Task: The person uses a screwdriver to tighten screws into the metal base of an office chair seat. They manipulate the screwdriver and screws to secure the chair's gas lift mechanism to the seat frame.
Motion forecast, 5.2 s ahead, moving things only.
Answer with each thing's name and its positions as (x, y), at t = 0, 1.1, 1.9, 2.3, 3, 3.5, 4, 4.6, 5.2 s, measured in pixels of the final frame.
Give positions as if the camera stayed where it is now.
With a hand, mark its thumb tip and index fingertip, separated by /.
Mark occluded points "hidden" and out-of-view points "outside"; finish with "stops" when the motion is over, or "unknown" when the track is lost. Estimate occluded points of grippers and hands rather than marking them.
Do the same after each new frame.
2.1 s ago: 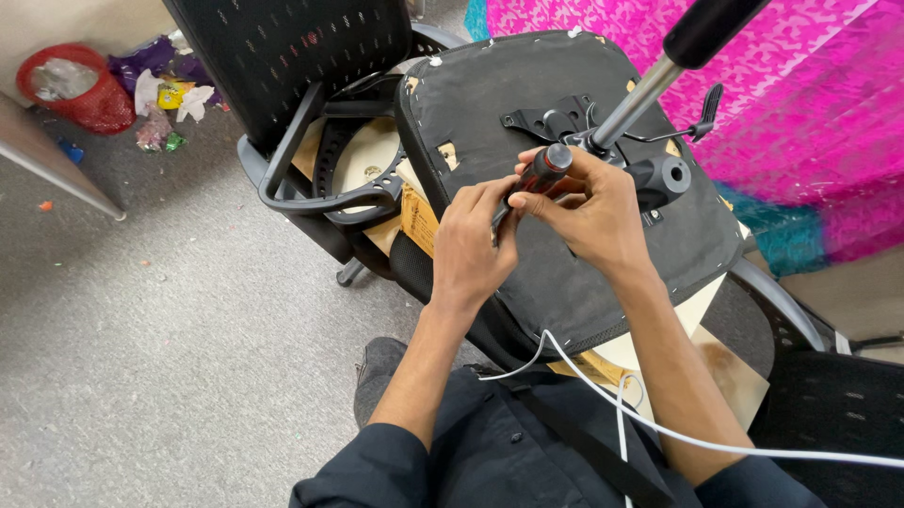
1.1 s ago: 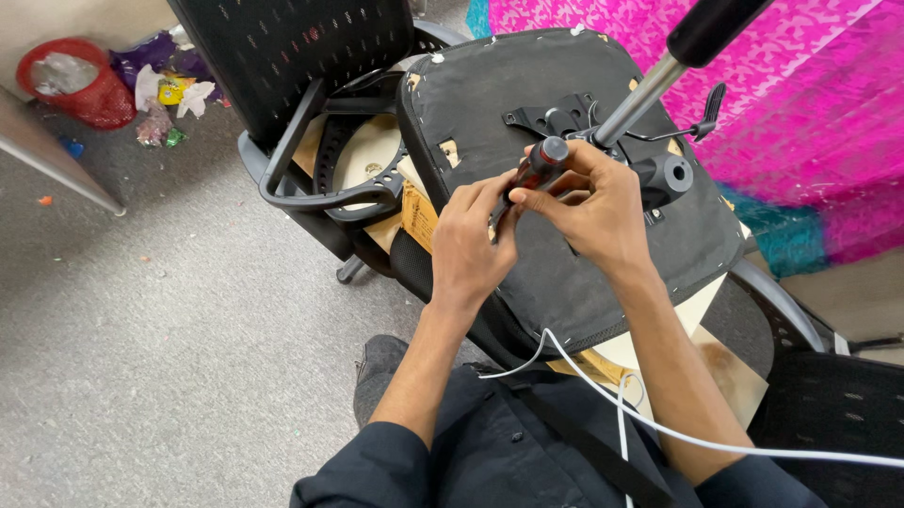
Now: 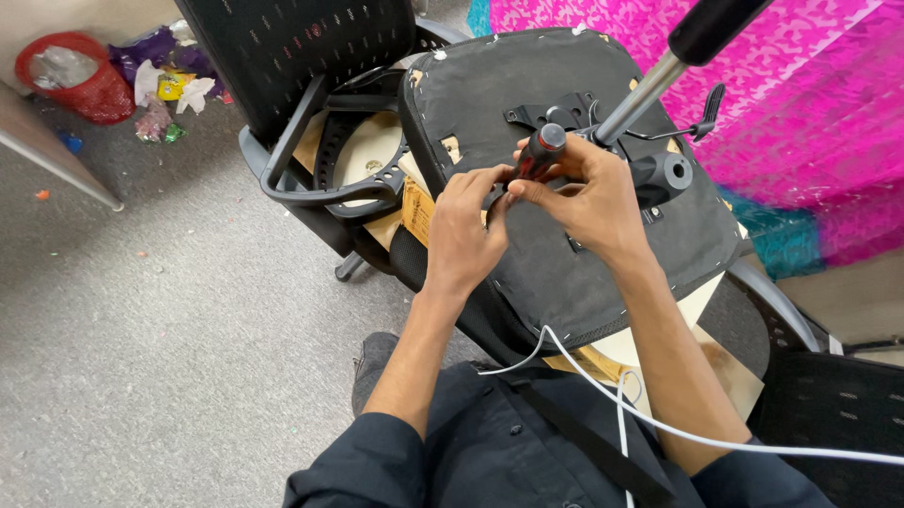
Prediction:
black and red screwdriver: (534, 159) (530, 161) (532, 163) (529, 163) (528, 167) (530, 172) (523, 168) stops

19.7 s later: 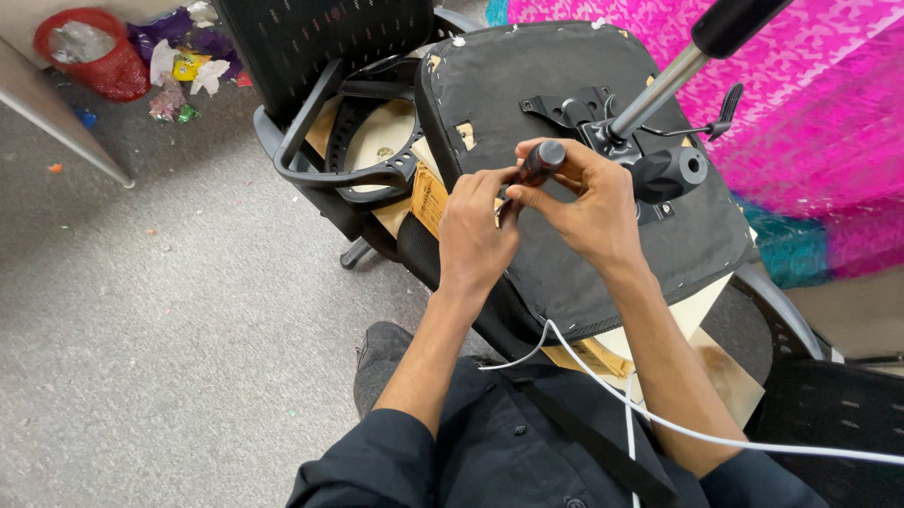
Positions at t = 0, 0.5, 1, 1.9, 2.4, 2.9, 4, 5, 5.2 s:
left hand: (517, 201)/(516, 169) (518, 199)/(520, 162) (517, 200)/(519, 162) (516, 193)/(515, 168) (515, 191)/(517, 154) (518, 188)/(515, 155) (516, 192)/(513, 156) (510, 190)/(515, 143) (519, 189)/(510, 152)

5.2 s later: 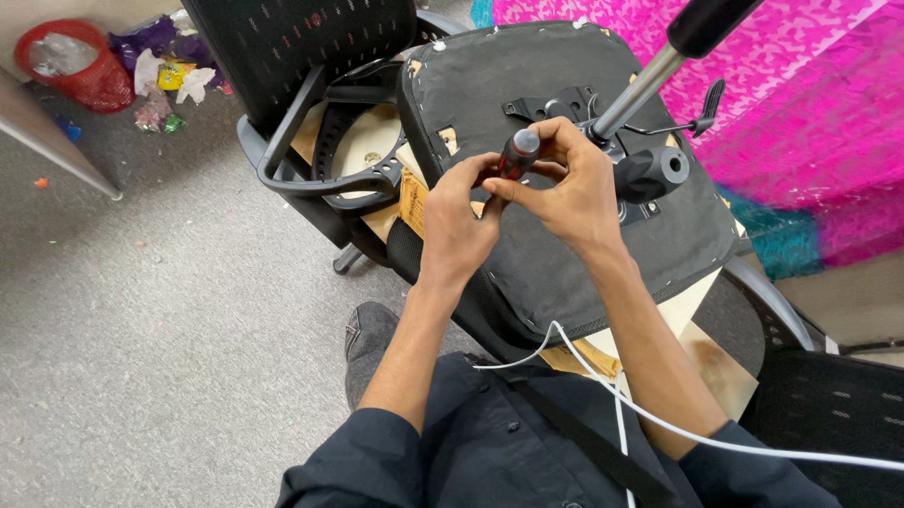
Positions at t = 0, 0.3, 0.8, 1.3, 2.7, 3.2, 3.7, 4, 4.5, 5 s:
left hand: (505, 190)/(495, 154) (498, 192)/(496, 148) (500, 189)/(497, 146) (498, 194)/(499, 152) (500, 191)/(488, 152) (504, 191)/(485, 136) (508, 193)/(484, 127) (505, 191)/(488, 127) (502, 197)/(485, 126) (497, 194)/(475, 125)

